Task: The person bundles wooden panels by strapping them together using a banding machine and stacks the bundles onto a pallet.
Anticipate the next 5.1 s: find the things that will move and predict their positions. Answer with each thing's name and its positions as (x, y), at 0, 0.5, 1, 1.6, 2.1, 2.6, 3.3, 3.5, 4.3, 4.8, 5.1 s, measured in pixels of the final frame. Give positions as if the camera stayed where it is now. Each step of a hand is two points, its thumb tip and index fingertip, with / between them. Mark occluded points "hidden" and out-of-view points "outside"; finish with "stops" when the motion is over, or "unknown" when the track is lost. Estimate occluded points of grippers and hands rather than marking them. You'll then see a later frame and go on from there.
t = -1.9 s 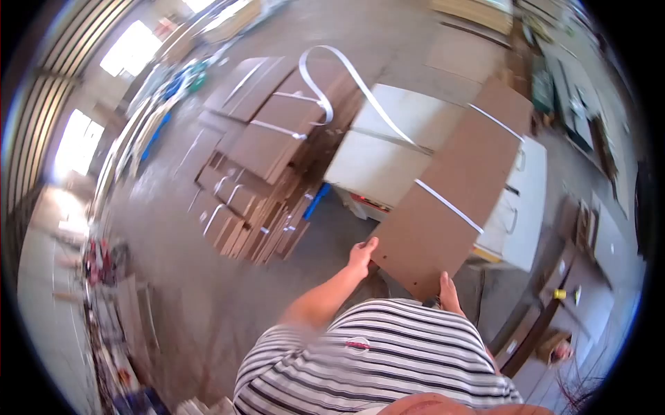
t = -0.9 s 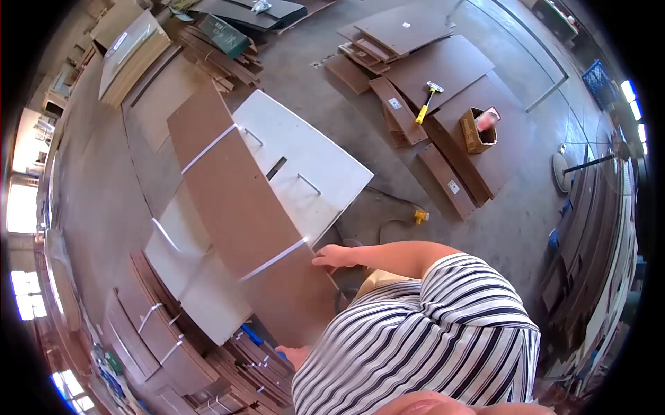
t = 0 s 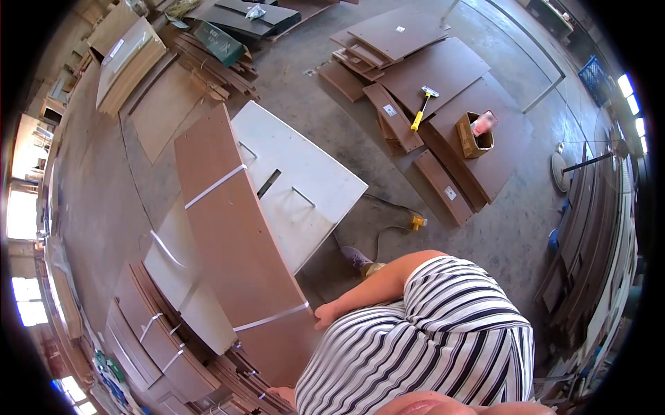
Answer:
long strapped bundle of brown panels: (237, 249) (255, 249) (251, 288) (227, 354) (209, 383) (156, 370) (114, 325) (118, 313) stops
left hand: (277, 355)/(276, 362) (277, 398)/(285, 387) outside outside outside outside (120, 351)/(124, 343) (154, 364)/(155, 357) (249, 403)/(246, 397) (256, 372)/(255, 366) (258, 331)/(257, 324)
right hand: (314, 330)/(319, 325) (266, 217)/(272, 226) (251, 257)/(253, 270) (208, 346)/(216, 354) (179, 378)/(188, 382) (142, 368)/(144, 369) (102, 313)/(105, 312) (143, 321)/(140, 307) (232, 398)/(234, 390) (269, 368)/(274, 360) (348, 316)/(354, 309)

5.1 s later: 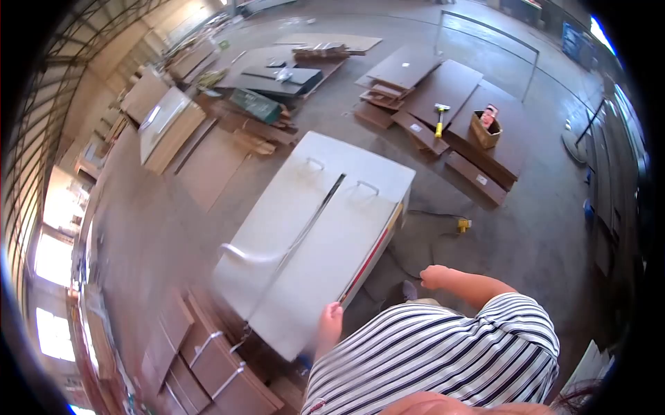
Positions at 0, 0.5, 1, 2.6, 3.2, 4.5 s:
white plastic strapping band: (255, 257) (260, 261) (224, 314) (219, 324) (282, 271) (282, 271)
left hand: (339, 308)/(337, 304) (270, 253)/(263, 254) (231, 318)/(230, 317) (235, 329)/(230, 324) (243, 319)/(236, 322) (397, 205)/(394, 198)
right hand: (423, 285)/(426, 281) (455, 276)/(461, 274) (430, 262)/(436, 261) (417, 272)/(422, 271) (412, 289)/(416, 288) (458, 207)/(461, 207)

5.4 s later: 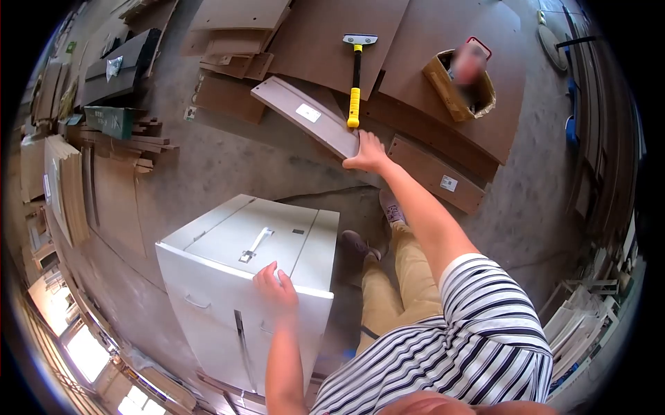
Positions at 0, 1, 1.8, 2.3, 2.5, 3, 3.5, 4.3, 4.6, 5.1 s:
narrow brown panel with label: (306, 116) (428, 174) (434, 167) stops
short plain brown panel: (320, 95) (320, 95) (296, 124) (315, 130) (320, 136) (329, 136) (341, 129) stops
right hand: (349, 164)/(363, 133) (447, 207)/(460, 166) (320, 155)/(319, 111) (333, 161)/(337, 116) (338, 169)/(340, 123) (330, 156)/(336, 122) (253, 78)/(277, 80) (247, 79)/(260, 77) (250, 82)/(274, 84) (252, 70)/(277, 70)

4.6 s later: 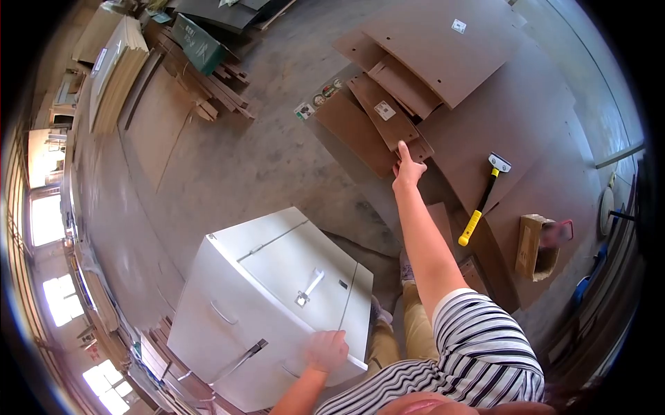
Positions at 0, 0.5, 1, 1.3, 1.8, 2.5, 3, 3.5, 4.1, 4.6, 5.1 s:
stack of narrow brown panels with label: (384, 111) (379, 106) (362, 125) (355, 128) (359, 149) (363, 169) (366, 167) (372, 160) (309, 368) (256, 414) (245, 389)
left hand: (341, 341)/(344, 334) (341, 341)/(344, 334) (341, 342)/(344, 335) (341, 341)/(344, 335) (341, 342)/(344, 334) (341, 341)/(344, 335) (340, 341)/(342, 335) (340, 341)/(342, 337) (323, 398)/(317, 358) outside/(246, 407) (262, 407)/(256, 388)
right hand: (401, 143)/(415, 155) (405, 128)/(423, 142) (396, 152)/(400, 146) (370, 155)/(397, 125) (361, 180)/(386, 142) (350, 191)/(382, 197) (364, 196)/(388, 189) (382, 188)/(400, 171) (359, 409)/(353, 370) (283, 402)/(264, 394) (279, 413)/(277, 388)

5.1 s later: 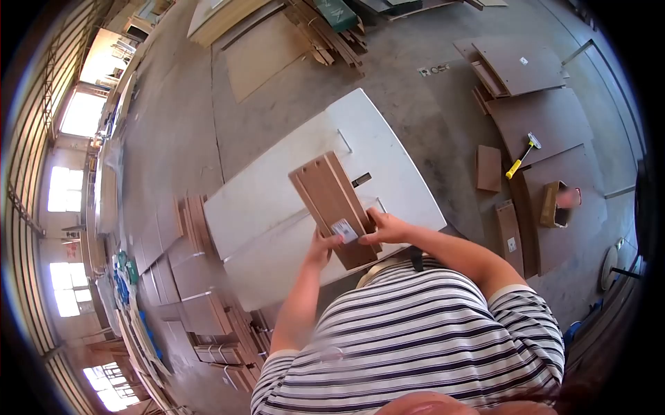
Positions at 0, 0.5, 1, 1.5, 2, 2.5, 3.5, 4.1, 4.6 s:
white plastic strapping band: (255, 234) (255, 234) (255, 234) (248, 250) (224, 207) (242, 219) (237, 241) (266, 219) (347, 181)
stack of narrow brown panels with label: (335, 210) (346, 194) (349, 192) stops
left hand: (344, 236)/(341, 218) (347, 204)/(340, 205) (349, 205)/(343, 206) (244, 248)/(251, 251) (213, 235)/(222, 241) (147, 266)/(159, 262) (86, 293)/(84, 278) (171, 222)/(176, 208) (320, 195)/(312, 184)
right hand: (364, 243)/(367, 220) (430, 218)/(433, 208) (371, 203)/(378, 179) (390, 197)/(397, 183) (304, 211)/(291, 186) (399, 140)/(395, 133) (378, 171)/(376, 165) (401, 213)/(405, 210) (404, 218)/(409, 214)

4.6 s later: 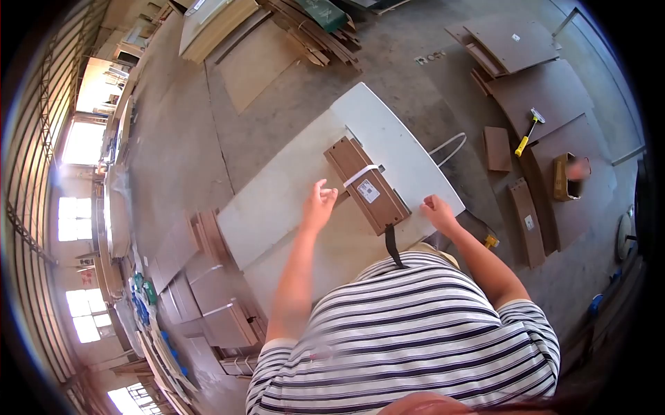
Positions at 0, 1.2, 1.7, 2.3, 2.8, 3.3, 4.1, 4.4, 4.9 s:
left hand: (336, 192)/(326, 182) (371, 217)/(380, 227) (371, 216)/(378, 221) (372, 213)/(378, 219) (349, 203)/(347, 197) (342, 196)/(340, 190) (341, 193)/(338, 188) (378, 176)/(376, 165) (377, 171)/(374, 160)
right hand: (422, 206)/(426, 202) (386, 203)/(395, 187) (379, 199)/(393, 191) (373, 193)/(391, 185) (377, 198)/(391, 190) (398, 218)/(407, 204) (395, 218)/(406, 209) (396, 218)/(410, 208) (418, 229)/(426, 224)

